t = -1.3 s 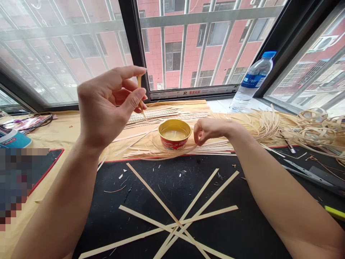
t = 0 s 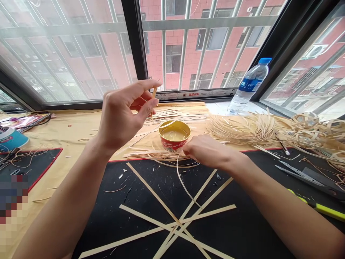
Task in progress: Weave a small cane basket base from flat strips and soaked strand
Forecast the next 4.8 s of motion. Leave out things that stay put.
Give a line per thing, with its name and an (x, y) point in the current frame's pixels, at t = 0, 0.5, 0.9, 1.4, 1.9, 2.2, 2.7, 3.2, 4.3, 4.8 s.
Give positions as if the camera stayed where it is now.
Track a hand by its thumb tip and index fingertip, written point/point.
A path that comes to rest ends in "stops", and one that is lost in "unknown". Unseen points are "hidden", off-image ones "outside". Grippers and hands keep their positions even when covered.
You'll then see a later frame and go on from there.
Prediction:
short flexible cane strip: (153, 99) (155, 99) (156, 97) (156, 97) (147, 97) (148, 98) (150, 101) (151, 101) (163, 120) (177, 128)
bunch of curved cane strands: (174, 163) (174, 165) (178, 171) (180, 172) (180, 172) (180, 172) (178, 171) (178, 172) (181, 174) (181, 174)
long curved cane strip: hidden hidden hidden hidden (216, 128) (216, 130) hidden hidden (182, 152) (170, 145)
left hand: (159, 105)/(164, 86) (159, 105)/(164, 87) (161, 105)/(166, 88) (162, 105)/(167, 87) (153, 93)/(157, 80) (155, 94)/(157, 82) (153, 98)/(158, 82) (155, 100)/(161, 85) (164, 115)/(166, 111) (169, 130)/(181, 124)
right hand: (189, 152)/(190, 158) (183, 153)/(181, 162) (188, 148)/(188, 154) (190, 148)/(188, 151) (209, 116)/(206, 119) (206, 119)/(202, 121) (187, 160)/(187, 163) (186, 158)/(182, 160) (185, 148)/(179, 149) (187, 147)/(188, 150)

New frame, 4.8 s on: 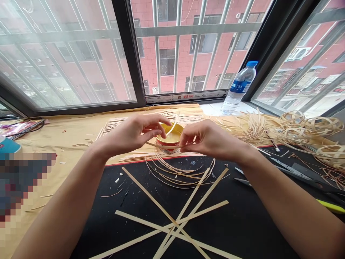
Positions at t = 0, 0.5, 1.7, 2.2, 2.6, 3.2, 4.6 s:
short flexible cane strip: (170, 130) (168, 130) (168, 129) (159, 124) (165, 117) (174, 108) (163, 124)
bunch of curved cane strands: (175, 175) (172, 174) (165, 160) (169, 160) stops
long curved cane strip: (164, 147) hidden hidden hidden (206, 161) stops
long pale cane strip: hidden hidden hidden hidden (192, 148) (240, 101) (204, 92)
left hand: (163, 133)/(174, 126) (162, 131)/(172, 129) (162, 128)/(172, 125) (160, 121)/(172, 117) (160, 118)/(169, 107) (161, 118)/(165, 110) (160, 118)/(155, 113)
right hand: (181, 149)/(183, 151) (184, 174)/(186, 168) (183, 155)/(181, 160) (185, 149)/(183, 156) (191, 146)/(190, 150) (198, 120)/(204, 120) (199, 103)/(193, 93)

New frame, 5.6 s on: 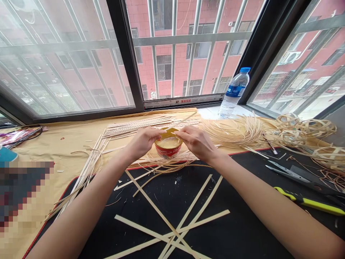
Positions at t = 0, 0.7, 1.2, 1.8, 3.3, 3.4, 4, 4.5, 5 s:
short flexible cane strip: (168, 132) (166, 138) (167, 135) (169, 133) hidden (167, 119) hidden outside outside
long pale cane strip: (178, 132) (180, 135) (175, 140) (176, 144) hidden hidden hidden hidden hidden
left hand: (159, 137)/(168, 136) (161, 139)/(167, 141) (163, 142)/(166, 148) (170, 148)/(170, 152) (157, 122)/(168, 108) (155, 127)/(165, 115) unknown
right hand: (182, 136)/(173, 135) (184, 133)/(180, 133) (180, 140)/(178, 145) (174, 160)/(177, 154) (183, 138)/(178, 140) (186, 157)/(182, 156) outside/(196, 235) (253, 215)/(233, 190) (242, 224)/(217, 202)

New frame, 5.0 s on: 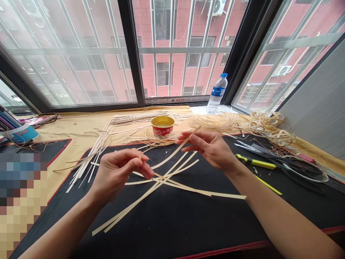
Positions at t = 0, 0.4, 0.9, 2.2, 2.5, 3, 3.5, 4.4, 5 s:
short flexible cane strip: (168, 158) (172, 178) (172, 172) (168, 164) (167, 166) (168, 154) (167, 168) (168, 164) (166, 156)
left hand: (146, 159)/(148, 162) (165, 171)/(161, 176) (167, 172)/(162, 177) (165, 165)/(164, 169) (165, 166)/(163, 172) (166, 171)/(163, 174) (169, 175)/(164, 177) (170, 177)/(168, 176) (164, 173)/(167, 167)
right hand: (189, 138)/(182, 136) (182, 175)/(180, 167) (179, 172)/(180, 167) (178, 170)/(175, 169) (177, 172)/(174, 172) (178, 167)/(175, 157) (175, 172)/(169, 169) (177, 176)/(168, 176) (175, 172)/(165, 166)

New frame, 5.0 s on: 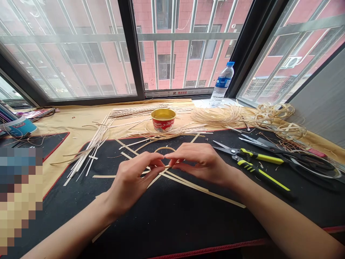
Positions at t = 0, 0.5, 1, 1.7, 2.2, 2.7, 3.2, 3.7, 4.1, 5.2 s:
short flexible cane strip: (164, 148) (161, 144) (164, 146) (163, 157) (160, 144) (167, 143) (172, 100) (164, 119) stops
tan flat cane strip: (169, 173) (169, 173) (169, 173) (169, 173) (169, 173) (169, 173) (169, 173) (169, 173) (161, 168) (160, 169)
pale flat cane strip: (183, 183) (183, 183) (183, 183) (183, 183) (183, 183) (183, 183) (183, 183) (183, 183) (177, 181) (176, 185)
pale flat cane strip: (148, 173) (148, 173) (148, 173) (148, 173) (148, 173) (148, 173) (148, 173) (148, 173) (148, 173) (150, 165)
pale flat cane strip: (155, 179) (155, 179) (155, 179) (155, 179) (155, 179) (155, 179) (155, 179) (155, 179) (155, 179) (162, 167)
pale flat cane strip: (162, 177) (162, 177) (162, 177) (162, 177) (162, 177) (162, 177) (162, 177) (162, 177) (162, 177) (151, 168)
left hand: (163, 167)/(166, 160) (161, 168)/(167, 159) (160, 169)/(169, 160) (159, 174)/(162, 183) (152, 160)/(154, 165) (162, 164)/(163, 168) (114, 152)/(121, 133) (147, 224)/(155, 205) (150, 203)/(154, 188) (179, 205)/(172, 180)
right hand: (175, 166)/(163, 159) (178, 165)/(171, 159) (177, 166)/(175, 169) (174, 178)/(170, 178) (181, 165)/(179, 166) (175, 165)/(173, 168) (167, 106)/(165, 107) (179, 138)/(178, 139) (201, 196)/(189, 188) (182, 164)/(178, 170)

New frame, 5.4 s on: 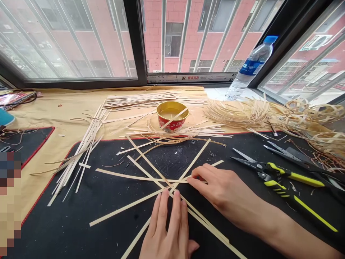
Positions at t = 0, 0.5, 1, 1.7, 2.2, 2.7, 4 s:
tan flat cane strip: (169, 183) (170, 185) (171, 185) (173, 187) (173, 188) (174, 189) (175, 192)
right hand: (199, 185)/(192, 189) (198, 182)/(191, 184) (195, 181)/(188, 181) (197, 183)/(189, 184) (203, 221)/(206, 219) (203, 220)/(193, 208) (193, 210)/(178, 203)

